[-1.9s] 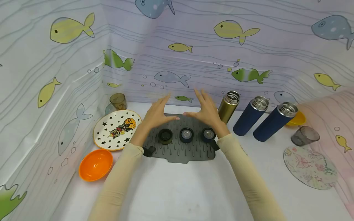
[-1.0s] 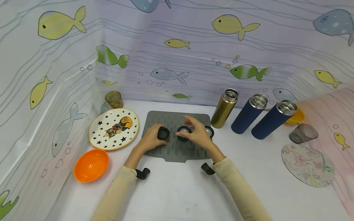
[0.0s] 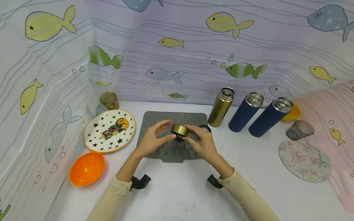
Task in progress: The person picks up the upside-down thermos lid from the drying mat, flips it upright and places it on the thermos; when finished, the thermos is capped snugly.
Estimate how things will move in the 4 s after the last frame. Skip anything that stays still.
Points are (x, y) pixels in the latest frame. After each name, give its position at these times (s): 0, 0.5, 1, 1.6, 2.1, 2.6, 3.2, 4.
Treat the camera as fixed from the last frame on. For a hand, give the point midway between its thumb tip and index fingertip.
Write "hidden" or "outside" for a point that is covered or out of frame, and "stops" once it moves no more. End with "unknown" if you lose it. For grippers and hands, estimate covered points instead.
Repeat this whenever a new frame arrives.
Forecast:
gold thermos lid: (179, 130) (181, 133) (194, 109) (231, 102) (244, 112) (241, 112) (244, 114) (244, 112)
gold thermos: (221, 107) (221, 107) (222, 107) (230, 124) (231, 131) (231, 131) (231, 131) hidden
left hand: (169, 129) (182, 134) (194, 109) (231, 103) (243, 113) (242, 111) (243, 113) (243, 115)
right hand: (180, 134) (185, 137) (221, 103) (229, 112) (233, 121) stops

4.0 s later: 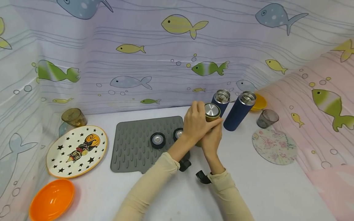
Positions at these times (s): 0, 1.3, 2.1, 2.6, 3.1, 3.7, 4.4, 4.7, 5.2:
gold thermos lid: (211, 112) (211, 113) (210, 113) (210, 113) (209, 113) (207, 108) (198, 90) stops
blue lid with dark top: (158, 141) (158, 141) (158, 141) (158, 141) (158, 141) (158, 141) (157, 140) (158, 138) (168, 141)
gold thermos: hidden (203, 132) (203, 131) (203, 131) (202, 132) (201, 123) (194, 106) stops
left hand: (211, 114) (211, 110) (210, 111) (208, 109) (209, 113) (195, 112) (155, 140) (157, 140) (160, 141)

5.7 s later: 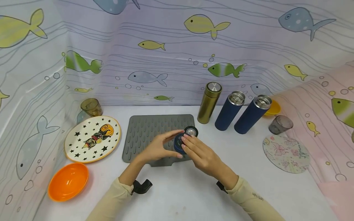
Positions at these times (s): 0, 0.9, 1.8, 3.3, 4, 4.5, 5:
blue lid with dark top: (180, 144) (211, 110) (229, 118) stops
blue thermos: (229, 111) (230, 111) (219, 135) (221, 134) stops
left hand: (179, 144) (211, 110) (227, 118) stops
right hand: (183, 148) (230, 102) (216, 126) stops

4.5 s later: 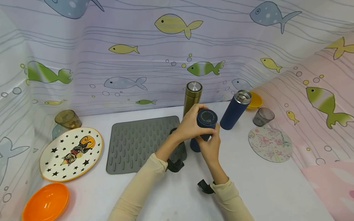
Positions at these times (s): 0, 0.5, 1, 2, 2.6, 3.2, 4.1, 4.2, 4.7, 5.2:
blue lid with dark top: (207, 119) (206, 119) (207, 119) (211, 109) (217, 90) stops
blue lid with silver top: (174, 133) (174, 133) (174, 133) (174, 133) (176, 135) (176, 141) (179, 141) (179, 142) (190, 120) (203, 110)
blue thermos: (200, 136) (201, 135) (202, 135) (205, 125) (211, 106) stops
blue thermos: (235, 110) (235, 110) (235, 110) (235, 110) (235, 110) (235, 110) (235, 110) (235, 110) (235, 110) (221, 123)
left hand: (207, 117) (206, 117) (207, 117) (194, 116) (175, 133) (176, 141) (177, 141) (179, 142) (190, 121) (203, 110)
right hand: (198, 126) (199, 126) (198, 126) (201, 116) (211, 99) (179, 140) (182, 146) (182, 146) (238, 103) (219, 114)

